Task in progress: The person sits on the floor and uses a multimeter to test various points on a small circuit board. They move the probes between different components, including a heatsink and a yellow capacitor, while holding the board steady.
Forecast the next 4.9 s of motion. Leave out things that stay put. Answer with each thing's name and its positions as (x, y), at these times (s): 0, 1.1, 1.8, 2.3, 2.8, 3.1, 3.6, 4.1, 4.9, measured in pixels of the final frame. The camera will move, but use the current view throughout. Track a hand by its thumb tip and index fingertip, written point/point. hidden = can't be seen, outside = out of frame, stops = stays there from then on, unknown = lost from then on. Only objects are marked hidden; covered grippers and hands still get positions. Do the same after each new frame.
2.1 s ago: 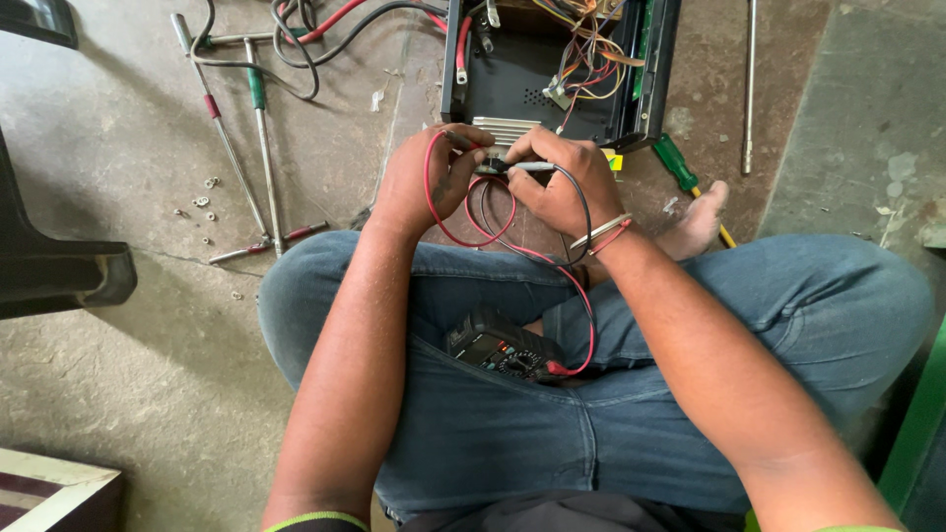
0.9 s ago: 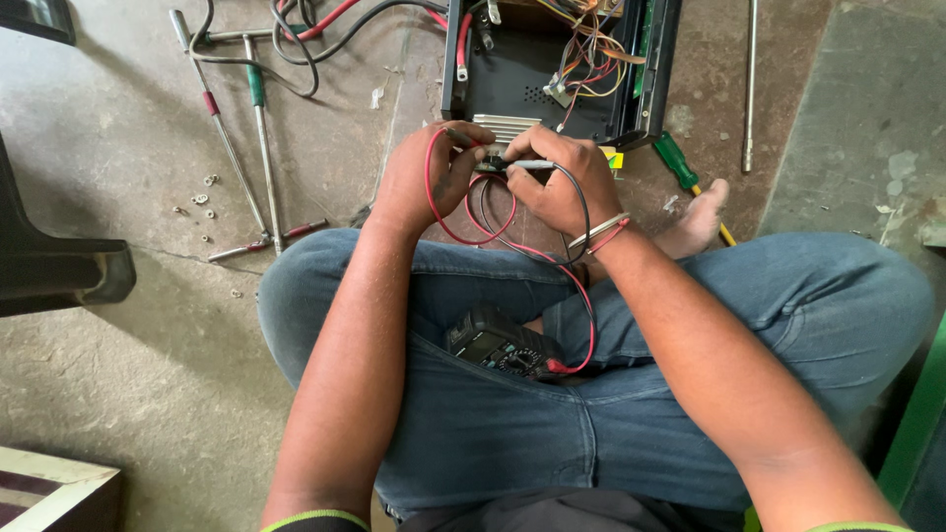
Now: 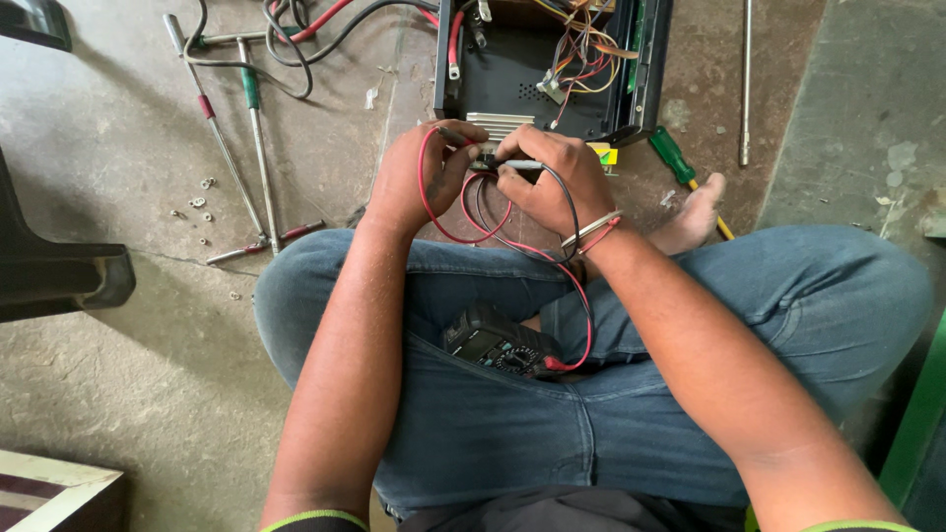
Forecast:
black-lead multimeter probe: (517, 164) (542, 142) (539, 145) (534, 149) stops
right hand: (503, 173)/(505, 152) (523, 150)/(524, 144) (520, 153)/(521, 147) (517, 154)/(519, 145) stops

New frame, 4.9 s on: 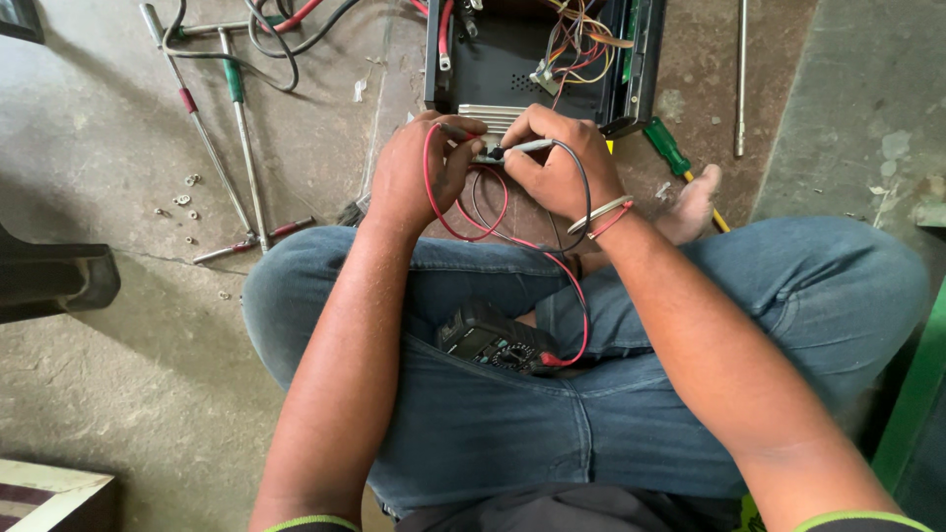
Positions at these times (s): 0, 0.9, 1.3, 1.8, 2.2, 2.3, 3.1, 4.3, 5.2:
black-lead multimeter probe: (528, 146) (524, 148) (526, 147) (531, 143) (527, 146) (526, 146) (523, 149) (579, 106) (544, 138)
right hand: (509, 151)/(513, 141) (508, 155)/(512, 143) (511, 155)/(513, 143) (512, 150)/(513, 141) (509, 151)/(512, 141) (508, 153)/(510, 140) (507, 158)/(510, 141) (559, 115)/(561, 103) (529, 147)/(527, 137)

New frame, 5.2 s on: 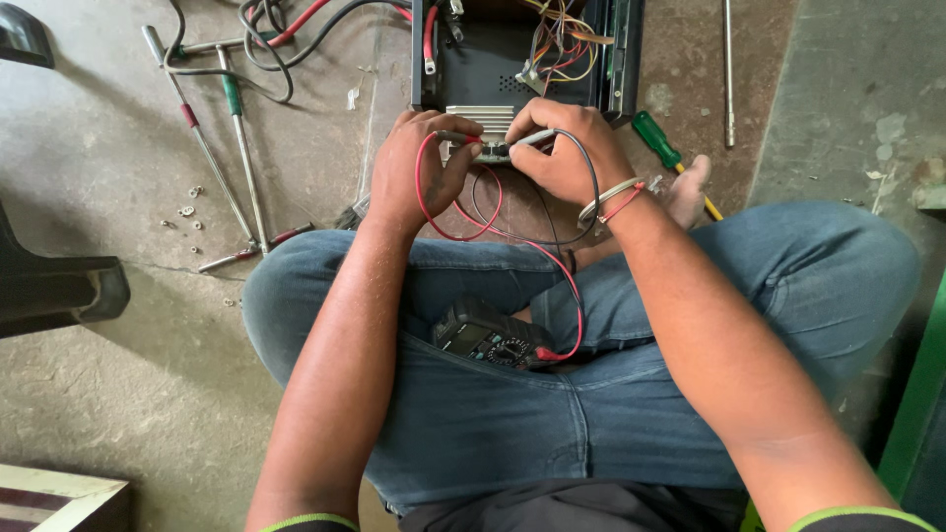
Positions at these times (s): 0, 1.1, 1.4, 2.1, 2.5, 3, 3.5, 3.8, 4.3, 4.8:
right hand: (517, 146)/(516, 137) (506, 156)/(509, 140) stops

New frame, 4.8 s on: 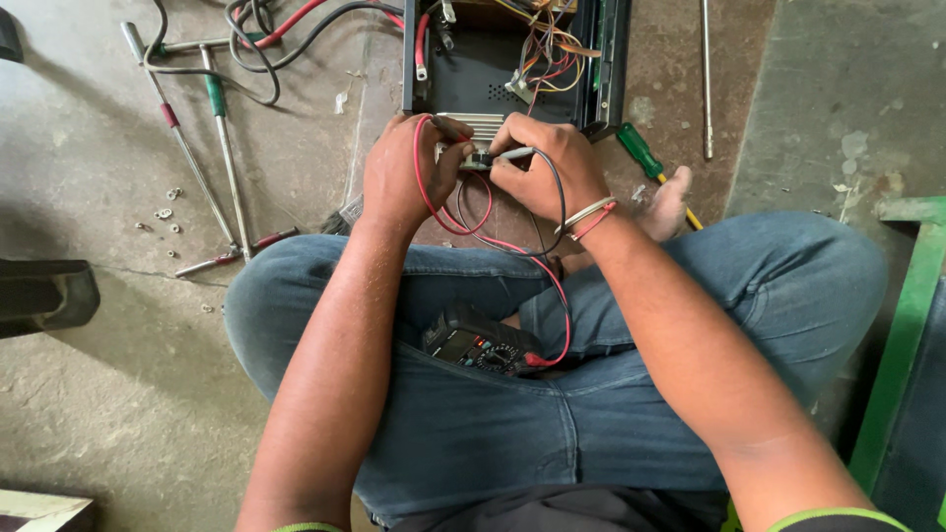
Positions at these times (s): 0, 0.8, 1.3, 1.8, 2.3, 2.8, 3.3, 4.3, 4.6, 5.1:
black-lead multimeter probe: (511, 154) (511, 155) (513, 153) (509, 154) (509, 156) (594, 154) (561, 145) (523, 158) stops
right hand: (496, 163)/(501, 148) (497, 164)/(500, 148) (499, 161)/(501, 147) (495, 163)/(497, 145) (496, 163)/(498, 147) (577, 165)/(576, 148) (554, 155)/(554, 135) (514, 169)/(511, 148) stops

